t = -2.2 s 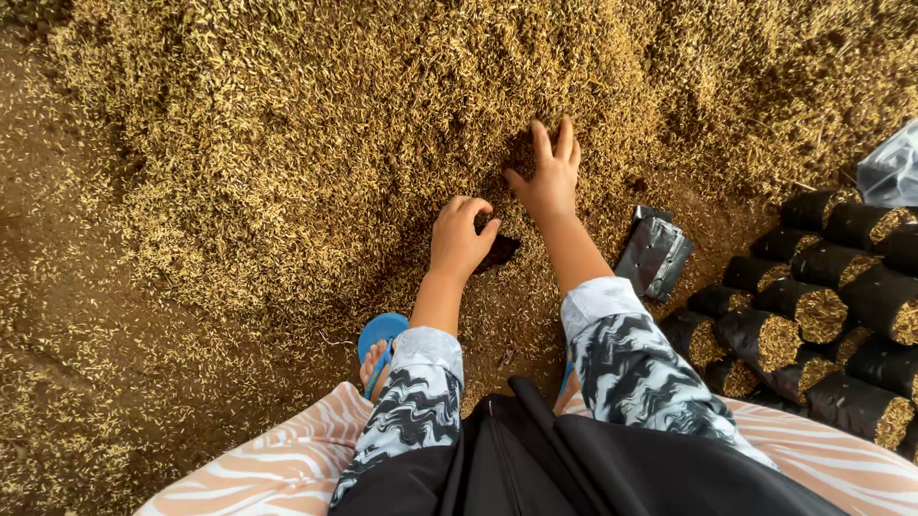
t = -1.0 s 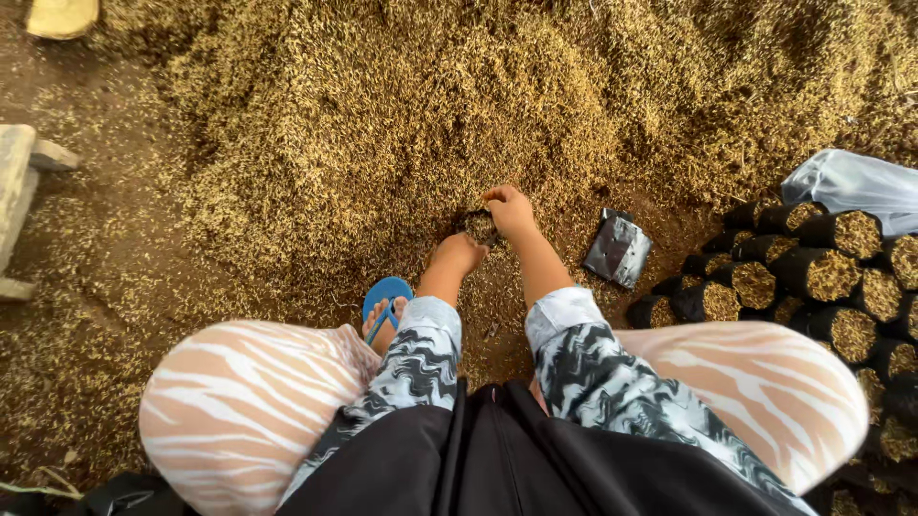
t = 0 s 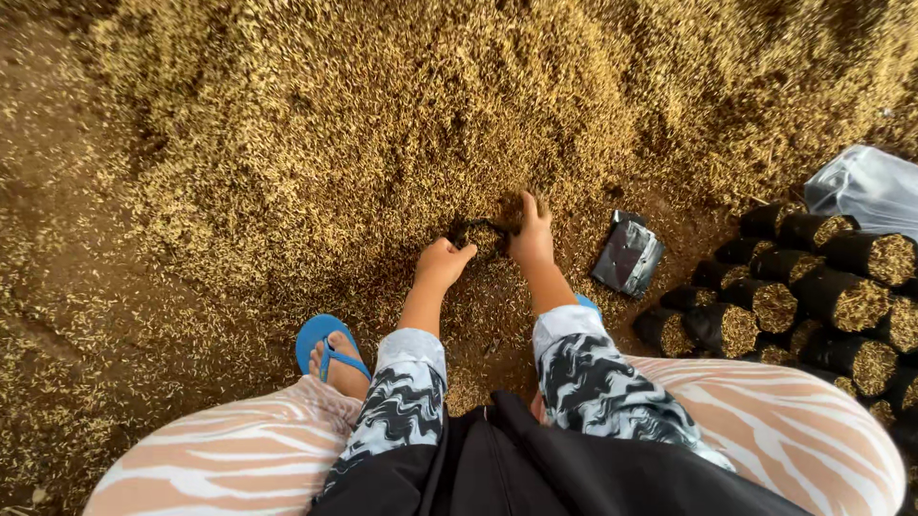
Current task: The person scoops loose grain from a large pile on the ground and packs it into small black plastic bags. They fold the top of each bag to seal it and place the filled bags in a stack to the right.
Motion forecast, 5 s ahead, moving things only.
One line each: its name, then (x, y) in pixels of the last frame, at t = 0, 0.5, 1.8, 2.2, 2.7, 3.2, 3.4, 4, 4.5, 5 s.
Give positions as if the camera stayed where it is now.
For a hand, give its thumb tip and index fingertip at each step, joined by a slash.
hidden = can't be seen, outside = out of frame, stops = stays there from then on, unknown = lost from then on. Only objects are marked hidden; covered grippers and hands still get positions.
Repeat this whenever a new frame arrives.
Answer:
left hand: (473, 249)/(454, 260) (470, 250)/(460, 253) (471, 224)/(461, 224) (475, 222)/(465, 222) (473, 240)/(453, 252) (475, 235)/(454, 255) (473, 233)/(457, 251) (468, 238)/(458, 232) (462, 228)/(460, 230) (462, 229)/(460, 230)
right hand: (509, 240)/(526, 196) (498, 216)/(500, 207) (488, 224)/(502, 219) (488, 223)/(498, 216) (488, 240)/(505, 227) (539, 187)/(563, 182) (506, 194)/(548, 179) (503, 209)/(503, 194) (498, 244)/(481, 228) (494, 259)/(474, 227)

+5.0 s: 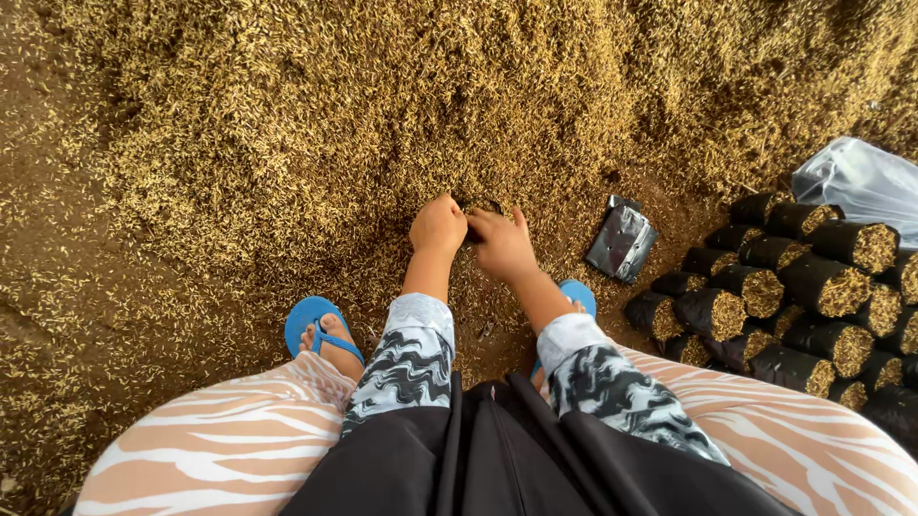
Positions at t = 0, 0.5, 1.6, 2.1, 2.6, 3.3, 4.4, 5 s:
left hand: (459, 216)/(456, 216) (462, 218)/(451, 217) (457, 233)/(451, 238) (470, 235)/(454, 250) (471, 231)/(451, 246) (471, 238)/(459, 258) (458, 227)/(452, 230) (460, 216)/(453, 211)
right hand: (490, 247)/(471, 214) (511, 233)/(492, 193) (485, 255)/(464, 220) (490, 231)/(485, 212) (486, 219)/(505, 214) (518, 167)/(526, 164) (500, 218)/(491, 203) (489, 226)/(487, 209)

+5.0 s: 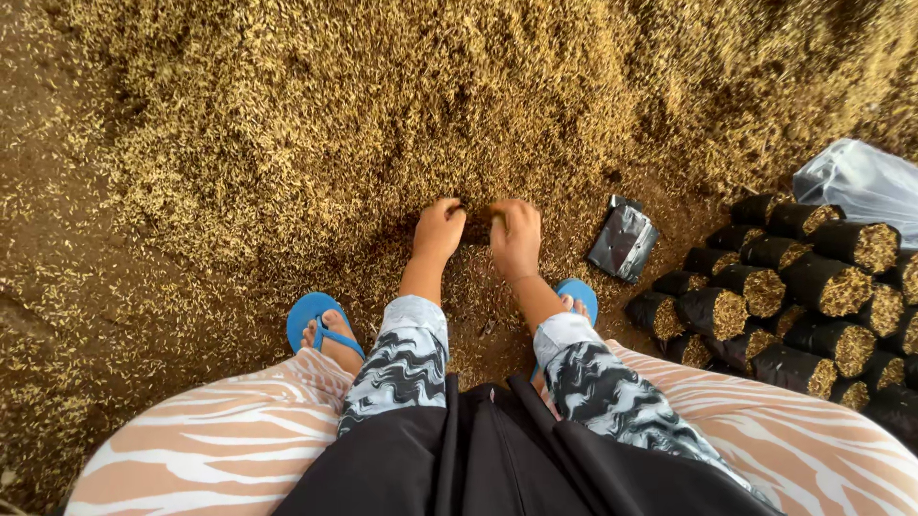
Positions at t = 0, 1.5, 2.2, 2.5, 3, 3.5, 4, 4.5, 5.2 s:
small black plastic bag: (476, 224) (470, 218) (483, 218) (479, 218) (471, 211) (472, 212) (703, 168) (800, 298) (782, 295)
left hand: (462, 211)/(455, 207) (462, 215)/(448, 221) (470, 205)/(462, 200) (464, 206)/(453, 213) (463, 224)/(451, 234) (466, 220)/(456, 227) (617, 210)/(608, 212) (671, 248)/(664, 248) (762, 254)/(736, 256)
right hand: (491, 221)/(489, 205) (481, 240)/(482, 211) (498, 193)/(504, 189) (494, 187)/(497, 183) (491, 214)/(477, 207) (473, 240)/(467, 193) (682, 200)/(689, 143) (771, 315)/(789, 276) (755, 318)/(774, 278)

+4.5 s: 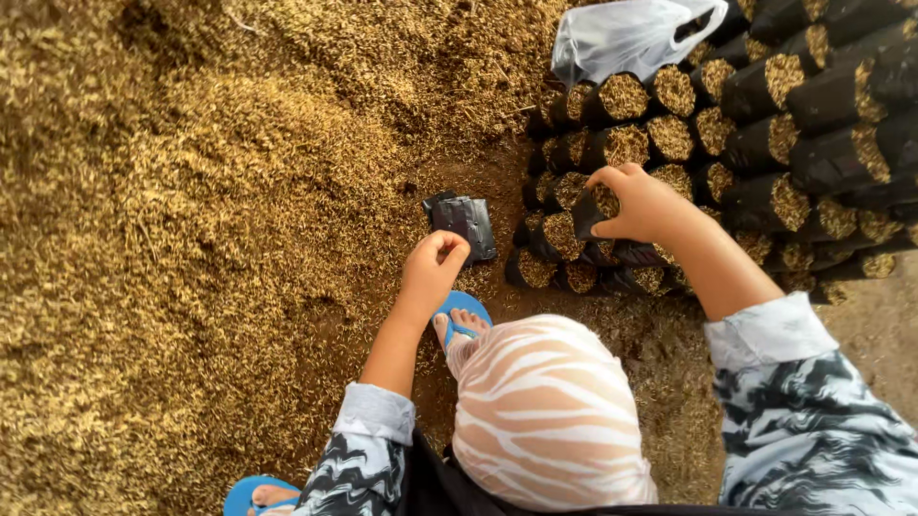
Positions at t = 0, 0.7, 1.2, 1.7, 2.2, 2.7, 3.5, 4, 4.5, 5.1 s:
small black plastic bag: (600, 211) (592, 210) (584, 200) (593, 189) (615, 219) stops
small black plastic bag: (465, 226) (465, 226) (465, 226) (465, 226) (465, 226) (465, 226) (465, 226) (449, 254) (395, 255) (395, 253)
left hand: (468, 245)/(466, 245) (574, 159)/(558, 173) (556, 153)/(545, 165) (565, 152)/(551, 170) (519, 182)/(509, 195) (473, 207)/(466, 218) (459, 217)/(452, 226) (414, 271)/(412, 276) (393, 260)/(398, 270) (391, 263)/(396, 264)
right hand: (596, 236)/(590, 183) (592, 241)/(585, 189) (578, 228)/(580, 178) (583, 205)/(595, 165) (592, 155)/(614, 121) (594, 187)/(605, 139) (489, 154)/(489, 148) (445, 253)/(469, 229) (399, 256)/(413, 232) (397, 249)/(403, 248)

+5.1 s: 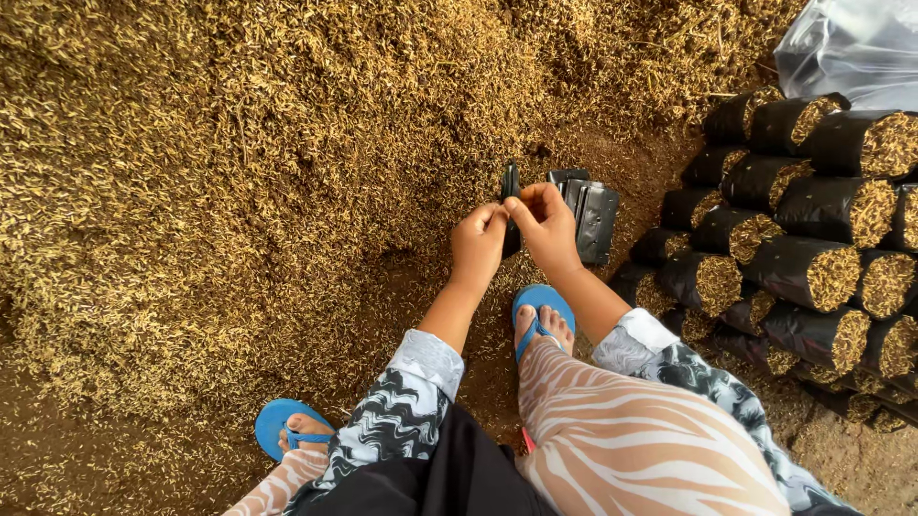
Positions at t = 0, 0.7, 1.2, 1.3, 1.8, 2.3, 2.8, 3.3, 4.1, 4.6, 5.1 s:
small black plastic bag: (511, 204) (597, 171) (531, 181) (522, 182) (511, 189) (504, 176) (500, 179) (502, 193) (508, 193) (492, 215) (482, 193)
left hand: (501, 212)/(505, 213) (547, 210)/(544, 208) (527, 187)/(528, 188) (513, 191)/(514, 191) (501, 204)/(493, 212) (505, 212)/(484, 197) (492, 198)/(483, 204) (479, 207)/(472, 174) (482, 201)/(468, 199) (462, 200)/(467, 205) (439, 198)/(441, 206)
right hand: (515, 200)/(520, 200) (620, 165)/(611, 166) (541, 180)/(538, 181) (524, 188)/(527, 186) (520, 181)/(522, 178) (516, 186)/(520, 194) (507, 199)/(520, 166) (533, 191)/(530, 169) (534, 203)/(539, 172) (513, 209)/(504, 201) (547, 160)/(546, 161)

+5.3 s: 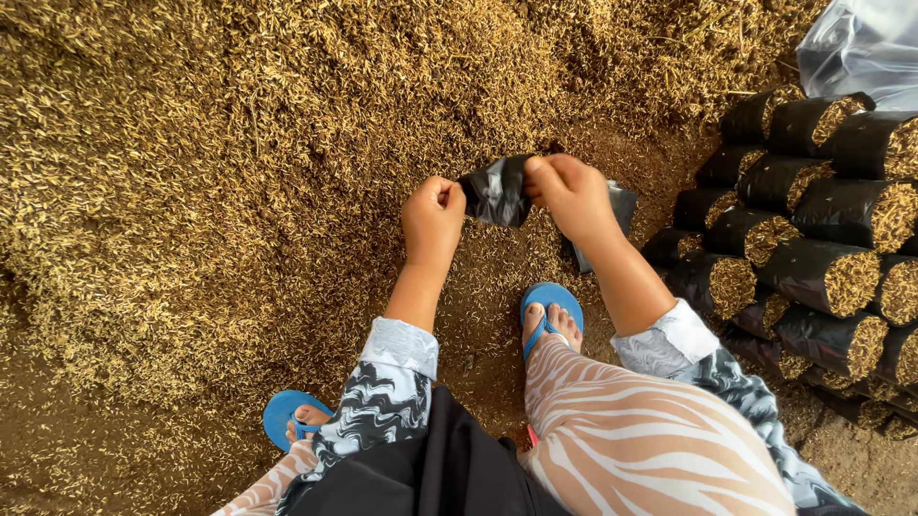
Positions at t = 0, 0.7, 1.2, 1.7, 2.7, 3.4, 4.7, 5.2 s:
small black plastic bag: (496, 192) (501, 193) (522, 195) (498, 203) (454, 213) (409, 271) (442, 262) (438, 263)
left hand: (458, 185)/(458, 190) (464, 189)/(462, 193) (484, 204)/(486, 192) (474, 172)/(458, 184) (468, 231)/(444, 209) (383, 276)/(380, 280) (417, 260)/(410, 260) (413, 261)/(407, 266)
right hand: (536, 167)/(535, 179) (514, 224)/(517, 208) (546, 164)/(521, 171) (486, 237)/(478, 211) (475, 192)/(439, 205) (449, 272)/(423, 252) (428, 241)/(423, 217) (452, 253)/(456, 232)

